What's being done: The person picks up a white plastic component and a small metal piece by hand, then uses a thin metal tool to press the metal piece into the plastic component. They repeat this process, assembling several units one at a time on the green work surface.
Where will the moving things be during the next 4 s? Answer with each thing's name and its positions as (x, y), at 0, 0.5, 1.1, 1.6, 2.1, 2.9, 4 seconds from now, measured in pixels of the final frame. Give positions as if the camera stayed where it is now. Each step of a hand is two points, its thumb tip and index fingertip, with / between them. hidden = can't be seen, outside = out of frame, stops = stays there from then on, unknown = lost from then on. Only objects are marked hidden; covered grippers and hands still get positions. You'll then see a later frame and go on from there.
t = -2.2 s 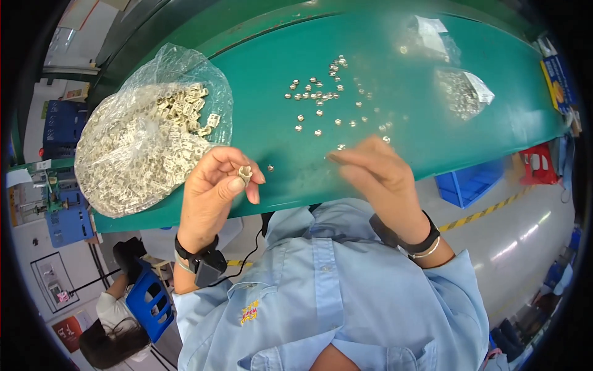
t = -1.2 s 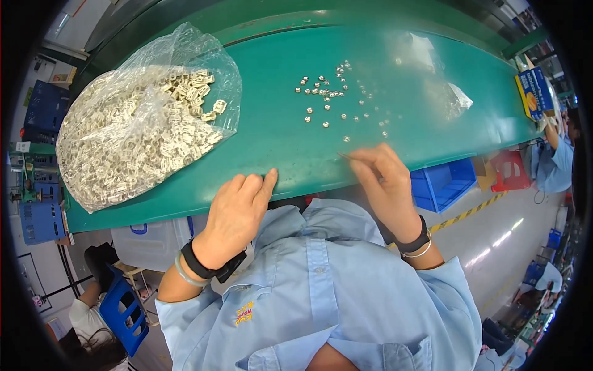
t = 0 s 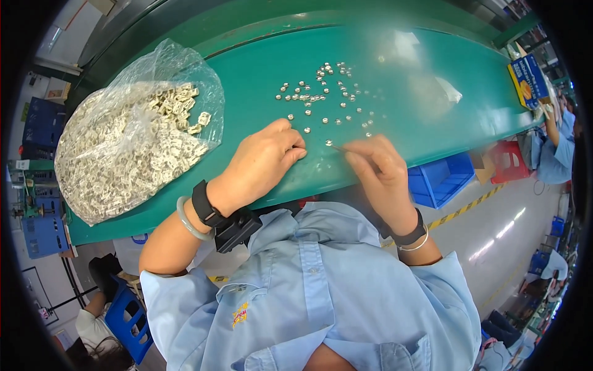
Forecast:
thin dark metal tool: (341, 149) (338, 152) (314, 178) (315, 171) (295, 182) (332, 160) (305, 149)
white plastic component: hidden (267, 141) (286, 179) (276, 176) (273, 176) (268, 176) (264, 175)
left hand: (298, 154)/(296, 150) (288, 152)/(284, 144) (306, 184)/(305, 175) (294, 175)/(299, 167) (274, 167)/(283, 165) (250, 158)/(277, 164) (263, 184)/(268, 166)
right hand: (351, 157)/(348, 148) (347, 158)/(345, 146) (327, 181)/(325, 171) (315, 183)/(311, 130) (308, 197)/(297, 149) (341, 158)/(336, 142) (313, 147)/(310, 136)

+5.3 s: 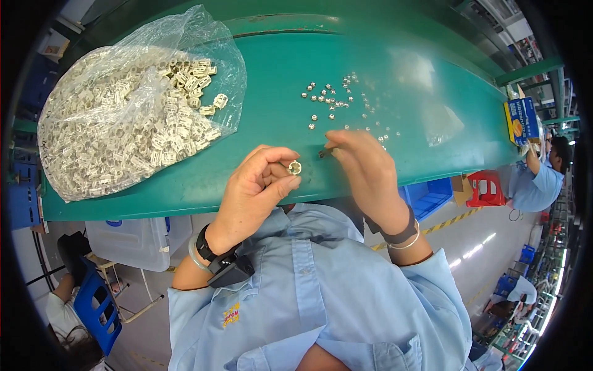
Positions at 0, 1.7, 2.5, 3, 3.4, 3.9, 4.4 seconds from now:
thin dark metal tool: (327, 151) (312, 162) (310, 164) (318, 164) (335, 163) hidden hidden
white plastic component: (294, 168) hidden (303, 168) (306, 167) (312, 23) outside hidden
small round metal piece: (322, 154) (306, 166) (303, 166) (304, 166) hidden hidden hidden
right hand: (340, 153)/(332, 136) (323, 166)/(316, 151) (318, 169)/(311, 154) (331, 169)/(327, 156) (341, 166)/(340, 154) (328, 183)/(326, 169) (335, 176)/(335, 165)

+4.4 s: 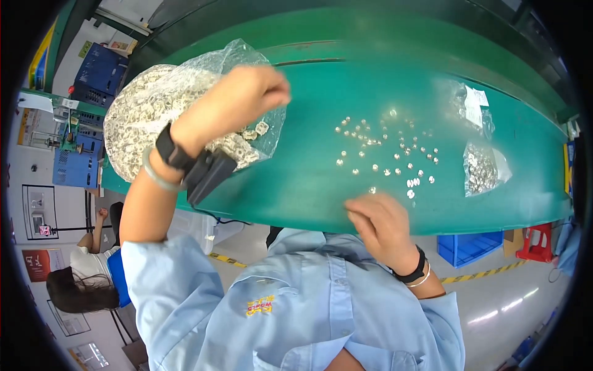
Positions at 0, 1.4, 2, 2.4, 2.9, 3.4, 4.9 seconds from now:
thin dark metal tool: hidden (341, 162) (345, 171) (332, 193) (322, 195) (314, 193) (315, 189)
white plastic component: hidden (269, 197) (272, 201) (296, 195) (301, 199) (299, 193) (296, 189)
small round metal piece: (339, 162) (339, 162) (338, 171) (322, 195) (313, 198) (305, 194) (307, 185)
left hand: (285, 96)/(287, 84) (284, 202)/(293, 182) (292, 203)/(295, 181) (309, 196)/(312, 176) (314, 202)/(321, 178) (315, 198)/(317, 173) (311, 192)/(311, 169)
right hand: (352, 214)/(351, 204) (349, 163)/(347, 153) (356, 171)/(356, 158) (350, 194)/(348, 180) (336, 196)/(333, 184) (329, 193)/(325, 181) (329, 194)/(327, 184)

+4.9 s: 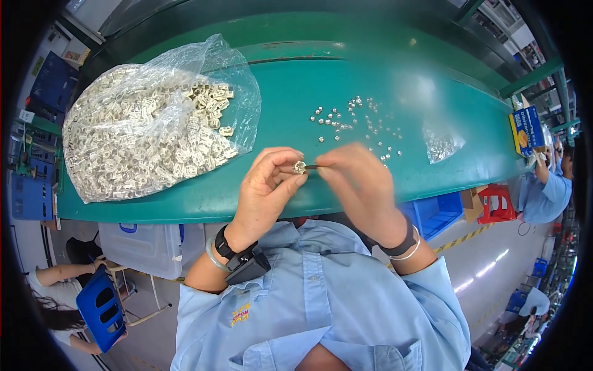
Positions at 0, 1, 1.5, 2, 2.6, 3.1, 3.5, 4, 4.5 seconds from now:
thin dark metal tool: (312, 167) (336, 184) (338, 180) (344, 145) (327, 140) (326, 139) (323, 139) (313, 151) (304, 166)
white plastic component: (299, 167) hidden hidden (347, 31) stops
white plastic component: hidden hidden hidden (269, 156) (291, 176) (290, 175) (291, 175) (287, 165) (295, 168)
small round metal piece: (321, 139) (321, 139) (321, 139) (321, 139) (321, 139) (321, 139) (313, 139) (298, 154) (293, 168)
left hand: (301, 176)/(299, 155) (315, 32)/(312, 21) (223, 132)/(227, 120) (268, 166)/(268, 147) (291, 187)/(291, 168) (291, 186)/(291, 167) (291, 186)/(291, 168) (293, 175)/(293, 154) (298, 176)/(300, 159)
right hand: (325, 171)/(325, 160) (334, 190)/(335, 180) (339, 185)/(338, 176) (355, 149)/(354, 141) (338, 141)/(337, 131) (334, 138)/(332, 129) (331, 140)/(330, 131) (327, 150)/(324, 143) (315, 169)/(314, 157)

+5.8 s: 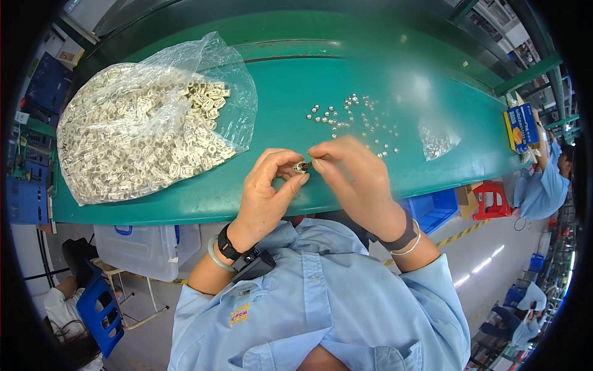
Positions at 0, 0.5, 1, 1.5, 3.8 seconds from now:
thin dark metal tool: (309, 164) (306, 165) (307, 164) (303, 165) (326, 164)
small round metal piece: (303, 167) (302, 167) (303, 167) (299, 167) (318, 166)
right hand: (318, 164)/(318, 151) (316, 165)/(313, 153) (317, 168)/(312, 156) (313, 169)/(308, 158) (335, 167)/(337, 159)

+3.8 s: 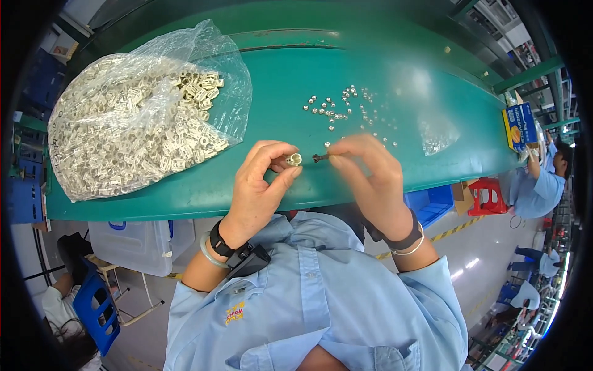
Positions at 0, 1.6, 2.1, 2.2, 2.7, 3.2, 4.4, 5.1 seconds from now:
thin dark metal tool: (323, 157) (306, 159) (304, 160) (303, 160) (301, 161) (323, 154) (328, 174) (326, 169)
white plastic component: (294, 160) (297, 162) (295, 162) (294, 162) (292, 163) (292, 153) hidden (365, 18)
small round metal piece: (315, 159) (299, 160) (297, 161) (296, 161) (294, 162) (290, 152) hidden hidden
right hand: (332, 160)/(335, 151) (316, 163)/(316, 154) unknown

